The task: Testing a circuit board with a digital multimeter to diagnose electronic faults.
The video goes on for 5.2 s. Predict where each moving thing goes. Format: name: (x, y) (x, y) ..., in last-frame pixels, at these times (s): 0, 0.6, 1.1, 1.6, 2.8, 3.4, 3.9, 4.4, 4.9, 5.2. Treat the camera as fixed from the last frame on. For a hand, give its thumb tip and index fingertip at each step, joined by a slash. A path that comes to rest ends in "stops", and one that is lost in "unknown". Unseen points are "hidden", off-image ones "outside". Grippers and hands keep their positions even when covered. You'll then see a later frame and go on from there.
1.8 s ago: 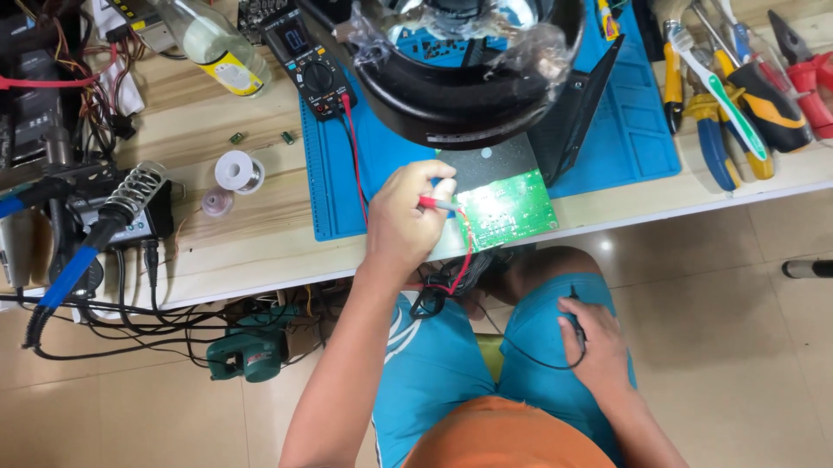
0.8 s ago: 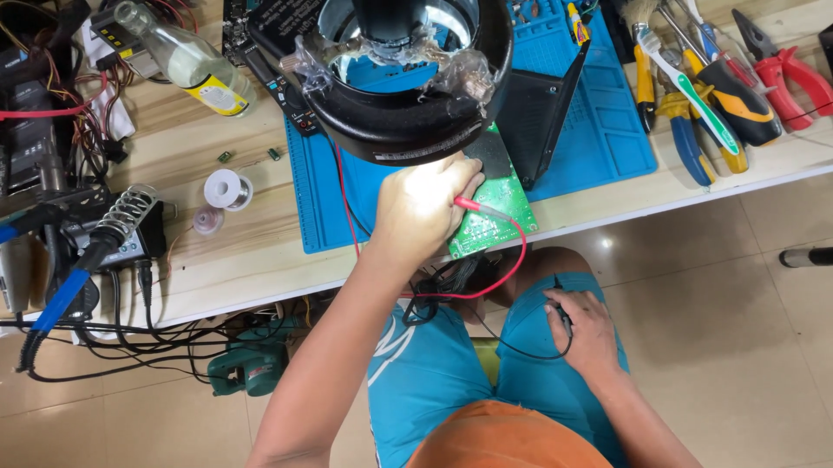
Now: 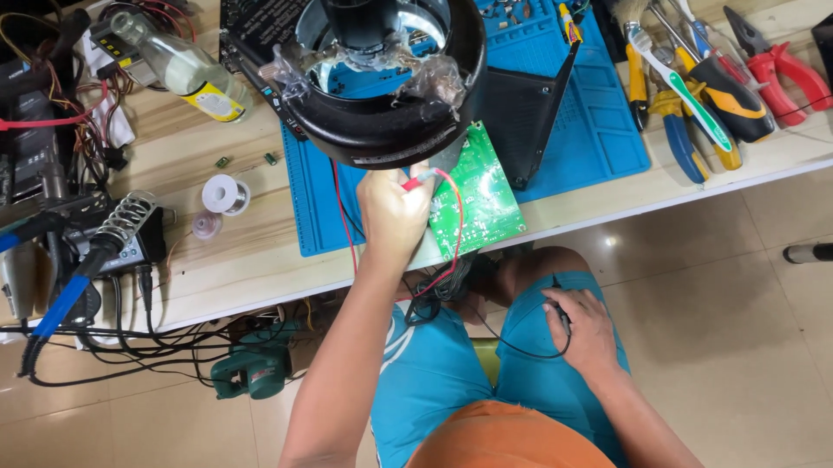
red multimeter probe: (415, 183) (450, 183) (457, 162) (459, 164) (457, 163) (451, 192) (442, 223) (440, 214) (454, 198) (421, 202)
black foam pad: (448, 156) (472, 160) (469, 163) (469, 160) (469, 162) (475, 169) (468, 181) (465, 174) (462, 165) (434, 169)
left hand: (419, 170)/(412, 185) (438, 165)/(452, 156) (447, 142)/(457, 116) (455, 148)/(463, 130) (459, 143)/(457, 133) (449, 177)/(445, 171) (445, 195)/(452, 188) (461, 189)/(449, 151) (458, 170)/(455, 162) (429, 172)/(429, 155)

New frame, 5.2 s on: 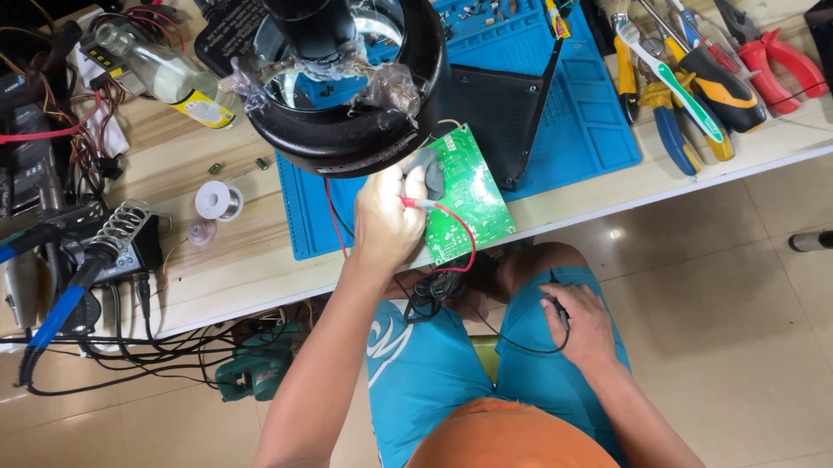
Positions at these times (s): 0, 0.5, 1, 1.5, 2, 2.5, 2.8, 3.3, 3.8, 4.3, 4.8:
red multimeter probe: (413, 203) (410, 219) (415, 201) (333, 209) (270, 198) (281, 284) (363, 250) (384, 235) stops
black multimeter probe: (560, 307) (561, 306) (561, 307) (562, 306) (559, 306) (575, 304) (581, 297) (478, 245) (468, 241) (473, 245) (474, 245)
black foam pad: (426, 169) (445, 178) (437, 177) (386, 177) (294, 185) stops
left hand: (420, 173)/(419, 156) (437, 190)/(437, 160) (443, 177)/(441, 170) (370, 173)/(360, 153) (276, 184)/(248, 168) (287, 263)/(298, 248) (389, 231)/(387, 226) (416, 226)/(404, 217) stops
right hand: (548, 299)/(541, 289) (549, 299)/(543, 289) (548, 299)/(544, 289) (549, 299)/(542, 288) (546, 299)/(540, 288) (561, 294)/(554, 278) (560, 291)/(559, 260) (461, 245)/(462, 219) (449, 237)/(446, 220) stops

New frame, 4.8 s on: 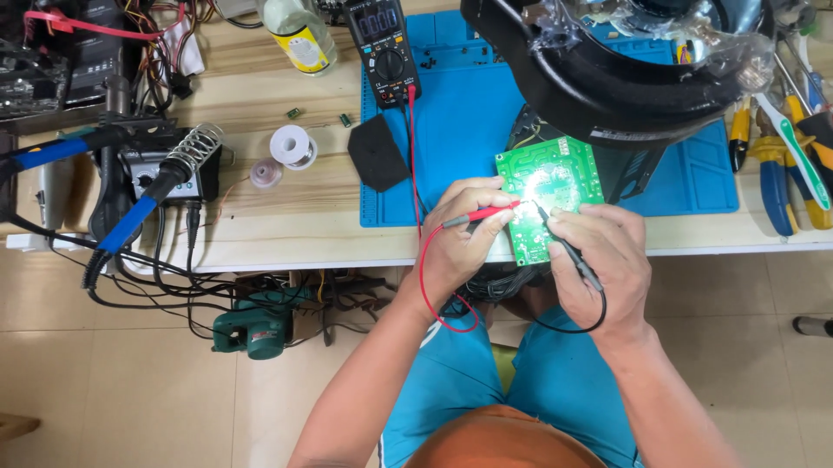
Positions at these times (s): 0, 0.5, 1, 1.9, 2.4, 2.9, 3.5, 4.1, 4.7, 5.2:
red multimeter probe: (480, 214) (480, 215) (480, 215) (488, 222) (488, 221) (454, 204) (474, 209) (422, 196) (453, 192) (396, 192)
black multimeter probe: (570, 251) (570, 250) (569, 249) (584, 263) (580, 264) (628, 283) (604, 302) (528, 283) (468, 262) (482, 267)
green circuit board: (552, 196) (552, 196) (552, 196) (552, 196) (552, 196) (552, 204) (551, 205) (499, 177) (501, 168) (476, 168)
black vented metal case: (622, 169) (622, 169) (622, 169) (622, 169) (622, 169) (622, 169) (622, 169) (637, 91) (614, 52) (586, 59)
left hand: (511, 212)/(506, 202) (512, 212)/(507, 203) (512, 212)/(507, 202) (525, 224)/(518, 215) (526, 222)/(521, 214) (484, 196)/(491, 202) (492, 202)/(505, 208) (443, 187)/(449, 190) (461, 218)/(488, 193) (430, 211)/(430, 189)
right hand: (549, 242)/(547, 226) (548, 242)/(546, 227) (547, 241)/(545, 227) (564, 256)/(563, 238) (558, 254)/(558, 238) (615, 284)/(608, 247) (613, 281)/(600, 241) (522, 265)/(519, 196) (476, 255)/(499, 176) (473, 257)/(500, 179)

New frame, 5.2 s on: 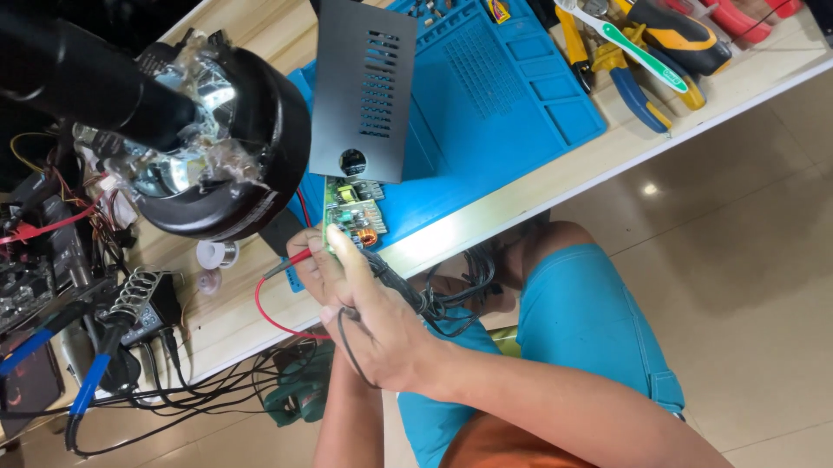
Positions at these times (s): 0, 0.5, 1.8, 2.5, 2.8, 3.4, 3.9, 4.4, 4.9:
red multimeter probe: (293, 261) (331, 264) (331, 261) (346, 258) (350, 264) (354, 264) (357, 262) (354, 260) (344, 262)
black multimeter probe: (349, 312) (449, 293) (511, 254) (543, 276) (500, 274) (436, 265) (448, 264) (453, 264) (459, 259)
green circuit board: (341, 214) (375, 221) (397, 221) (382, 229) stops
black vented metal case: (363, 91) (420, 124) (447, 157) (430, 170) stops
left hand: (334, 261)/(323, 244) (342, 243)/(353, 245) (329, 263)/(356, 232) (365, 247)/(368, 231) (375, 252)/(373, 241) (380, 251)/(377, 241) (384, 249)/(378, 237) (380, 247)/(375, 239) (367, 245)/(367, 242)
right hand: (331, 309)/(339, 227) (416, 279)/(418, 233) (488, 231)/(473, 235) (557, 260)/(525, 233) (530, 269)/(491, 250) (420, 269)/(420, 256) (431, 264)/(428, 257) (436, 261)/(433, 257) (446, 256)/(438, 252)

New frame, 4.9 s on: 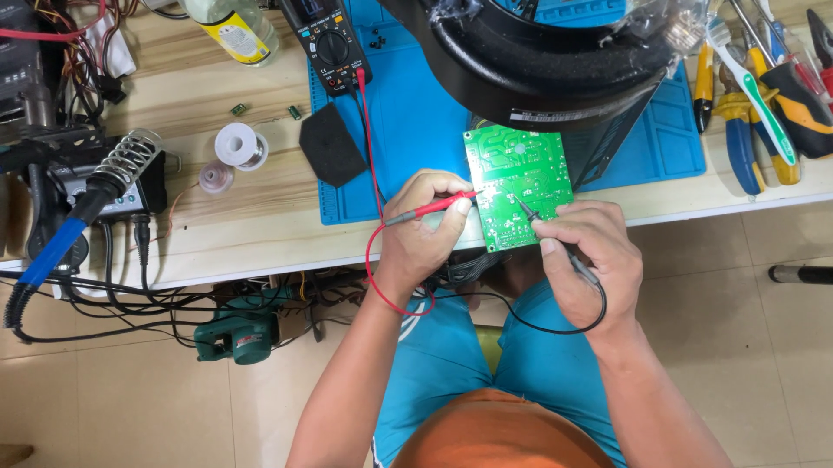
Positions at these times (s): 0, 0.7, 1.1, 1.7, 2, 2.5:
red multimeter probe: (432, 207) (443, 224) (449, 216) stops
black multimeter probe: (560, 244) (562, 243) (557, 246) (546, 245) stops
left hand: (468, 198)/(465, 194) (485, 219)/(479, 216) (487, 211)/(485, 204) (487, 206)/(486, 196) stops
right hand: (546, 237)/(536, 230) (548, 236)/(539, 230) (546, 239)/(536, 233) (535, 244)/(522, 234) stops

